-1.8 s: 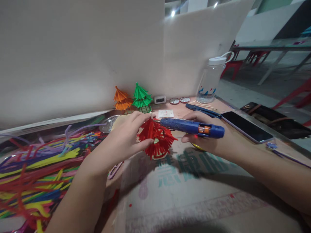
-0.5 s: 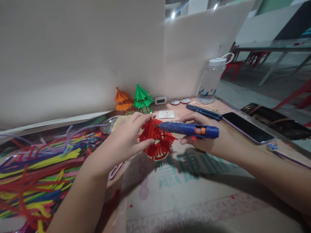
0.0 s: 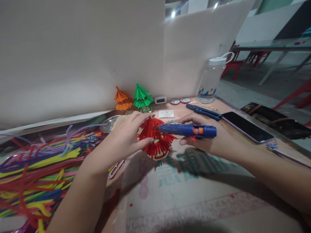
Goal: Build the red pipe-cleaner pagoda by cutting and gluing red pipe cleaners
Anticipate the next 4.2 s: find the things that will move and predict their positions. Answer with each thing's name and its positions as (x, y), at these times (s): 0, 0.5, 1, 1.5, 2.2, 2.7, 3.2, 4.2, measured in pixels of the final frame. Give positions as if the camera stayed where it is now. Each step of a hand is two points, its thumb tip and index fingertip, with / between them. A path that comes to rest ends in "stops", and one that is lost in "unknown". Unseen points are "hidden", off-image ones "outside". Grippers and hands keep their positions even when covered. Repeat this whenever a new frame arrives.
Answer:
blue hot glue gun: (189, 131) (187, 134) (186, 137) (190, 139) (186, 137) (187, 137) (187, 109) (174, 111)
red pipe-cleaner pagoda: (156, 138) (155, 138) (154, 139) (154, 139) (153, 141) (153, 141) (150, 141) (150, 145)
left hand: (153, 138)/(155, 118) (151, 133)/(153, 117) (150, 122)/(152, 123) (149, 119)/(153, 116) (148, 118)/(150, 119) (147, 118)/(149, 120) (143, 115)/(147, 114) (143, 124)/(141, 131)
right hand: (177, 140)/(178, 128) (177, 144)/(175, 131) (176, 148)/(174, 135) (181, 152)/(175, 136) (177, 148)/(173, 134) (178, 149)/(173, 134) (182, 115)/(184, 111) (184, 103)/(183, 102)

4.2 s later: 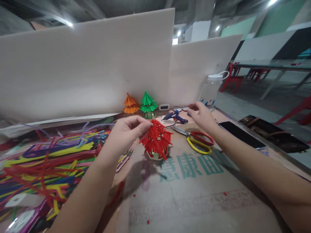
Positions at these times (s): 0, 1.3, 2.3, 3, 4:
left hand: (152, 122)/(150, 128) (153, 121)/(154, 122) (157, 126)/(156, 124) (157, 126)/(157, 124) (158, 129)/(157, 124)
right hand: (184, 110)/(184, 109) (161, 145)/(166, 153) (163, 147)/(170, 154) (160, 144)/(164, 151) (158, 146)/(162, 152)

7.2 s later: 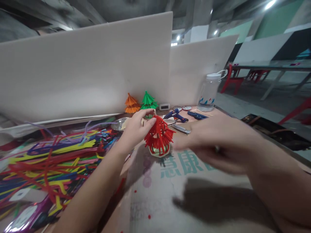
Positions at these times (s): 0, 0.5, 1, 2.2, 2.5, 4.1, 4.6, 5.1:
red and yellow scissors: (183, 130) (183, 130) (183, 130) (183, 130) hidden hidden (206, 119) (194, 141)
left hand: (155, 118)/(155, 112) (158, 120)/(159, 121) (156, 119)/(156, 119) (159, 130)/(159, 116) (158, 129)/(158, 116) (148, 153)/(149, 133) (155, 147)/(157, 142) (153, 144)/(156, 141)
right hand: (187, 145)/(173, 151) (169, 121)/(166, 123) (168, 122)/(171, 126) (160, 135)/(162, 140) (160, 136)/(161, 141) unknown

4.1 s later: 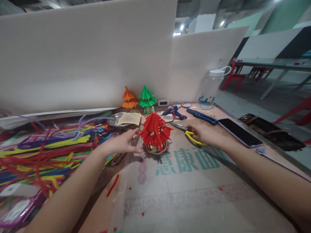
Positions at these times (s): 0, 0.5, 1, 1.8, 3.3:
red and yellow scissors: hidden (207, 120) (193, 141) (189, 143) (195, 130)
left hand: (144, 151)/(146, 129) (151, 144)/(154, 139) (150, 141)/(153, 138) stops

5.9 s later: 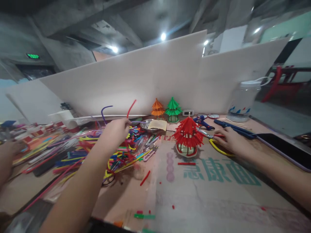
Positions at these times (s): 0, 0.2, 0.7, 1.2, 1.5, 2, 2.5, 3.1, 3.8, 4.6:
blue hot glue gun: (202, 122) (202, 122) (202, 122) (202, 122) (202, 122) (202, 122) (202, 118) (203, 115) (229, 114) (219, 129)
red pipe-cleaner pagoda: (188, 137) (188, 137) (188, 137) (188, 137) (188, 137) (188, 137) (188, 137) (183, 135) (182, 138) (183, 141)
long red pipe cleaner: (128, 116) (158, 114) (194, 124) outside (214, 151) (160, 139) (183, 118) (171, 111) (170, 115) (173, 116)
left hand: (127, 126)/(130, 126) (159, 117)/(163, 117) (193, 129)/(193, 130) (184, 126)/(179, 133) (196, 120)/(194, 125) (179, 109)/(182, 113) (188, 118)/(191, 117) (181, 114)/(180, 117) (183, 117)/(180, 121) (184, 119)/(182, 122)
right hand: (213, 136)/(213, 135) (218, 124)/(216, 126) (213, 104)/(201, 113) unknown

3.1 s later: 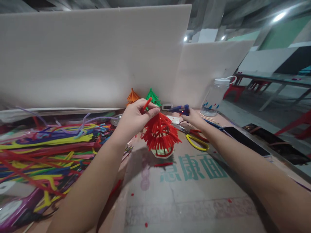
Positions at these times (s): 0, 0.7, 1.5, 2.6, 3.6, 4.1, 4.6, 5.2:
blue hot glue gun: (181, 110) (211, 111) (200, 127) (200, 128) (197, 132) (195, 135) (195, 136) (196, 137)
long red pipe cleaner: (146, 105) (146, 110) (150, 111) (151, 112) (150, 112) stops
left hand: (159, 109)/(157, 113) (161, 112)/(157, 117) (162, 115)/(160, 119) (164, 117)/(162, 118) (163, 116)/(161, 118) (161, 116)/(160, 118) stops
right hand: (179, 115)/(180, 113) (196, 120)/(194, 121) (185, 137)/(193, 130) (185, 136)/(190, 131) (184, 142)/(189, 136) (183, 145)/(191, 140) (183, 148)/(188, 140) (186, 149)/(191, 140)

